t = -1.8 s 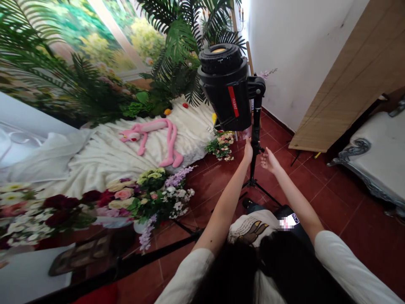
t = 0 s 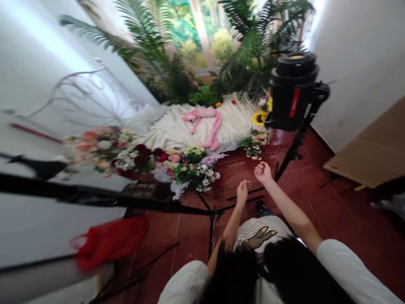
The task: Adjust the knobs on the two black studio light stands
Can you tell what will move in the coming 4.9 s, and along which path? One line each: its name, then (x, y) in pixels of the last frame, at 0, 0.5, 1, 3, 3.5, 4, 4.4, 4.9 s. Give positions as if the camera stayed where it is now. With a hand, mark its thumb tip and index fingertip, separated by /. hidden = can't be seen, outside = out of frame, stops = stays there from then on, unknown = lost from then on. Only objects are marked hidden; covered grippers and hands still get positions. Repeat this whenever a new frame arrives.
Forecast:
black light stand with round lamp head: (139, 201) (139, 201) (105, 188) (95, 195) (105, 198) (139, 205) stops
left hand: (245, 179)/(249, 183) (155, 211)/(155, 208) (149, 204)/(162, 200) (149, 204)/(162, 197) (163, 199)/(161, 196) (169, 197)/(160, 196) (166, 198)/(163, 200) (166, 198)/(164, 200)
right hand: (260, 162)/(263, 165) (196, 185)/(197, 187) (159, 191)/(170, 191) (123, 213)/(110, 185) (96, 212)/(90, 182) (143, 217)/(137, 198) (183, 200)/(173, 193) (175, 202)/(162, 196)

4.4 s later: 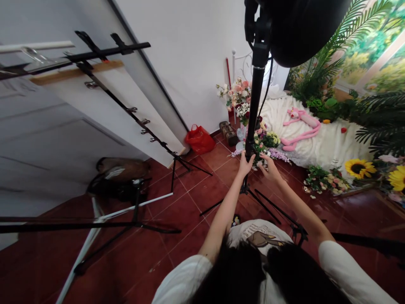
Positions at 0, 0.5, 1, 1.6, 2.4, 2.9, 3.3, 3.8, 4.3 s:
black light stand with red-striped studio light: (383, 246) (383, 246) (383, 246) (383, 246) (383, 246) (383, 246) (383, 246) (383, 246) outside
black light stand with round lamp head: (250, 145) (250, 147) (250, 147) (249, 147) (249, 148) (249, 148) (271, 168) stops
left hand: (254, 154)/(250, 153) (255, 154)/(251, 153) (254, 154)/(250, 153) (254, 155)/(250, 153) (254, 155)/(250, 154) (251, 171)/(246, 167) (281, 189)/(281, 190) (367, 217)/(366, 218) unknown
right hand: (260, 165)/(260, 156) (255, 161)/(253, 150) (260, 147)/(255, 147) (256, 149)/(258, 149) (259, 154)/(258, 154) (272, 188)/(270, 187) (309, 207)/(307, 206) (348, 244)/(344, 241) (404, 272)/(396, 265)

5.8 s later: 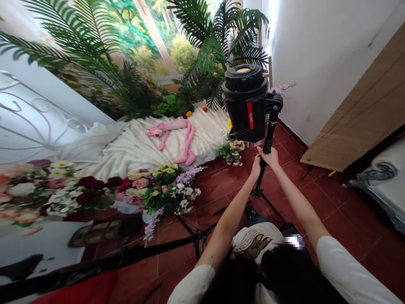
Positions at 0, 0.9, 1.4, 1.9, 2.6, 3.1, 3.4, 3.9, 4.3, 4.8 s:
black light stand with red-striped studio light: (268, 142) (274, 119) (274, 120) stops
left hand: (259, 155)/(263, 153) (268, 150)/(268, 147) (268, 148)/(269, 151) (268, 148)/(269, 152) (268, 148)/(269, 152) (267, 148)/(269, 152) (267, 149)/(269, 153) (267, 149)/(269, 152) (268, 148)/(269, 152) (268, 155)/(267, 150)
right hand: (258, 148)/(262, 152) (258, 122)/(264, 127) (271, 143)/(273, 139) (270, 173)/(269, 168) (285, 162)/(274, 163) (274, 167)/(268, 164) (276, 164)/(269, 161) (278, 160)/(272, 163) (273, 157)/(279, 164) (268, 165)/(273, 169)

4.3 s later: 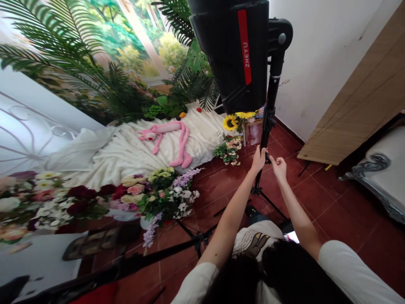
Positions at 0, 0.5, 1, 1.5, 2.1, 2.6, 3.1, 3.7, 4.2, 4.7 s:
black light stand with red-striped studio light: (269, 118) (268, 120) (264, 156) stops
black light stand with round lamp head: (130, 264) (130, 264) (130, 264) (130, 264) (94, 262) (95, 260) (101, 258) (100, 258) (99, 258) (100, 264)
right hand: (270, 155)/(277, 162) (266, 164)/(270, 167) (238, 187)/(242, 186) (188, 223)/(193, 218) (124, 251)/(137, 252) (111, 253)/(128, 248) unknown

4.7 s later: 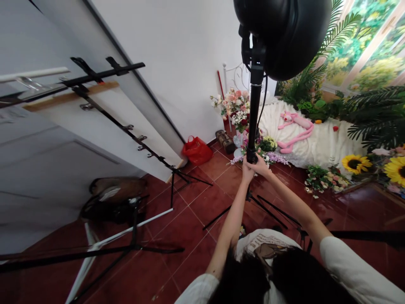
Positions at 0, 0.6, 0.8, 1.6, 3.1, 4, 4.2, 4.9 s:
black light stand with round lamp head: (251, 154) (251, 142) (252, 135) (252, 133) stops
right hand: (246, 160)/(247, 154) (241, 144)/(245, 145) (239, 138)/(245, 141) (258, 163)/(255, 159) (254, 152)/(258, 158) (256, 151)/(254, 155) (253, 148)/(251, 154) (250, 149)/(251, 148)

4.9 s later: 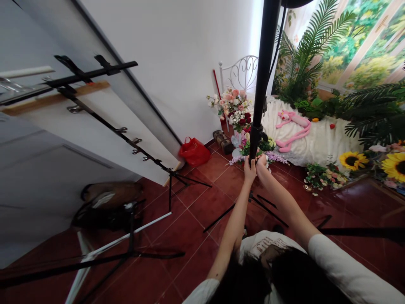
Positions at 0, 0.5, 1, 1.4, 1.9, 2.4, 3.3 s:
black light stand with red-striped studio light: (389, 234) (389, 234) (389, 234) (389, 234) (389, 234) outside outside
black light stand with round lamp head: (256, 133) (256, 133) (258, 135) (301, 175) stops
left hand: (253, 159)/(254, 157) (252, 159)/(253, 157) (253, 179)/(248, 175) (295, 198)/(294, 199) outside outside outside
right hand: (251, 149)/(251, 149) (264, 156)/(259, 159) (302, 198)/(300, 195) (335, 232)/(336, 229) (392, 258)/(396, 260) outside outside

